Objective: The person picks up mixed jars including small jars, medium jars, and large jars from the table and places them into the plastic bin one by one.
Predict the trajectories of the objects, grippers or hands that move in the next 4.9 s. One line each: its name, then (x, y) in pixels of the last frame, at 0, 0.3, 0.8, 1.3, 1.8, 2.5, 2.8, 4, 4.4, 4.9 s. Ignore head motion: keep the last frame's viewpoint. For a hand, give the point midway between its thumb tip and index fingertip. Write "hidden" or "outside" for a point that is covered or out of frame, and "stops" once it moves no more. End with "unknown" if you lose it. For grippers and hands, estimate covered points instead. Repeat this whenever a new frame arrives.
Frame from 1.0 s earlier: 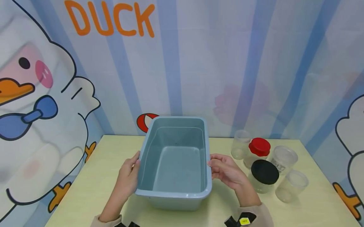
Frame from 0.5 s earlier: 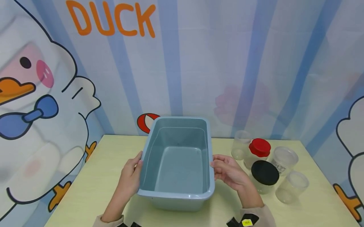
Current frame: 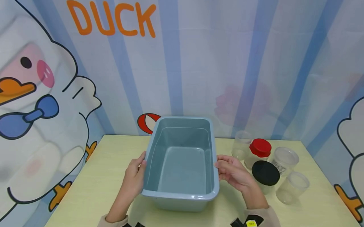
blue plastic bin: (182, 163) (184, 163) (186, 163) (189, 163) (192, 164) (197, 164) (198, 164) (202, 165) stops
left hand: (147, 153) (149, 153) (152, 153) (154, 154) (157, 154) (161, 154) (162, 154) (165, 155) stops
right hand: (211, 158) (213, 158) (215, 158) (218, 159) (221, 159) (225, 160) (227, 160) (230, 160) stops

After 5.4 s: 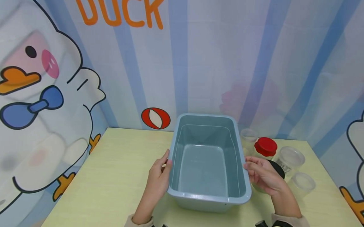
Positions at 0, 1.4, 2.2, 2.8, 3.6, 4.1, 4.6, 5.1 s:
clear jar with black lid: (275, 173) (275, 173) (275, 173) (275, 173) (275, 173) (262, 171) stops
right hand: (237, 159) (237, 159) (241, 159) (253, 154) (255, 156) (255, 158) (254, 160) (253, 161)

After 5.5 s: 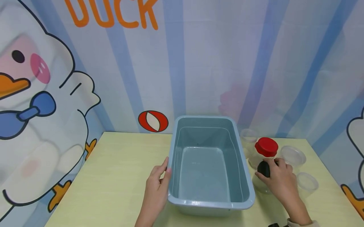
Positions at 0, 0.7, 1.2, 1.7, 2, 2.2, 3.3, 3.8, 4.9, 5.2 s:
clear jar with black lid: (265, 177) (265, 176) (264, 176) (265, 176) (265, 176) (265, 176) (265, 171) (266, 169) (271, 159) (271, 156)
right hand: (254, 163) (253, 162) (253, 163) (253, 163) (253, 163) (254, 163) (253, 158) (254, 156) (259, 147) (257, 144)

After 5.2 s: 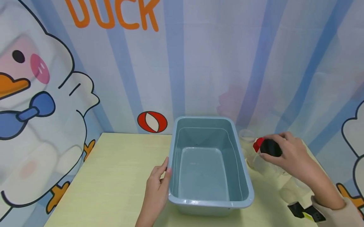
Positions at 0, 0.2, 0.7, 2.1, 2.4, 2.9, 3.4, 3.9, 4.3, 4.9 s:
clear jar with black lid: (269, 156) (269, 154) (267, 148) (261, 131) (257, 128) (247, 124) (238, 123) (227, 122) (219, 123) (210, 126)
right hand: (256, 144) (255, 142) (253, 137) (247, 121) (243, 119) (232, 116) (224, 115) (215, 115) (207, 116) (199, 119)

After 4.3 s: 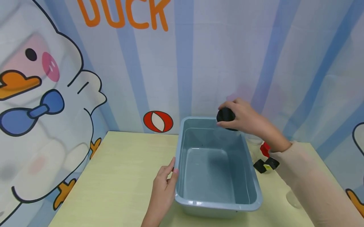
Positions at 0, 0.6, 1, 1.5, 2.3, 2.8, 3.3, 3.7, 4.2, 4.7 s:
clear jar with black lid: (227, 124) (218, 127) (209, 130) (202, 134) (198, 140) (197, 142) (196, 143) (196, 143) (196, 145) (196, 146)
right hand: (215, 117) (206, 119) (199, 123) (193, 128) (188, 134) (187, 136) (187, 138) (187, 139) stops

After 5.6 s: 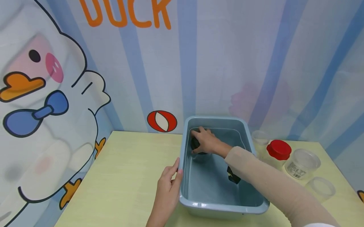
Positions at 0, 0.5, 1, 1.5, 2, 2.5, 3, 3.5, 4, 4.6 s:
right hand: (190, 142) (190, 143) (191, 141) (191, 135) (195, 131) (199, 127) (206, 123) (215, 120) (223, 118) (233, 118)

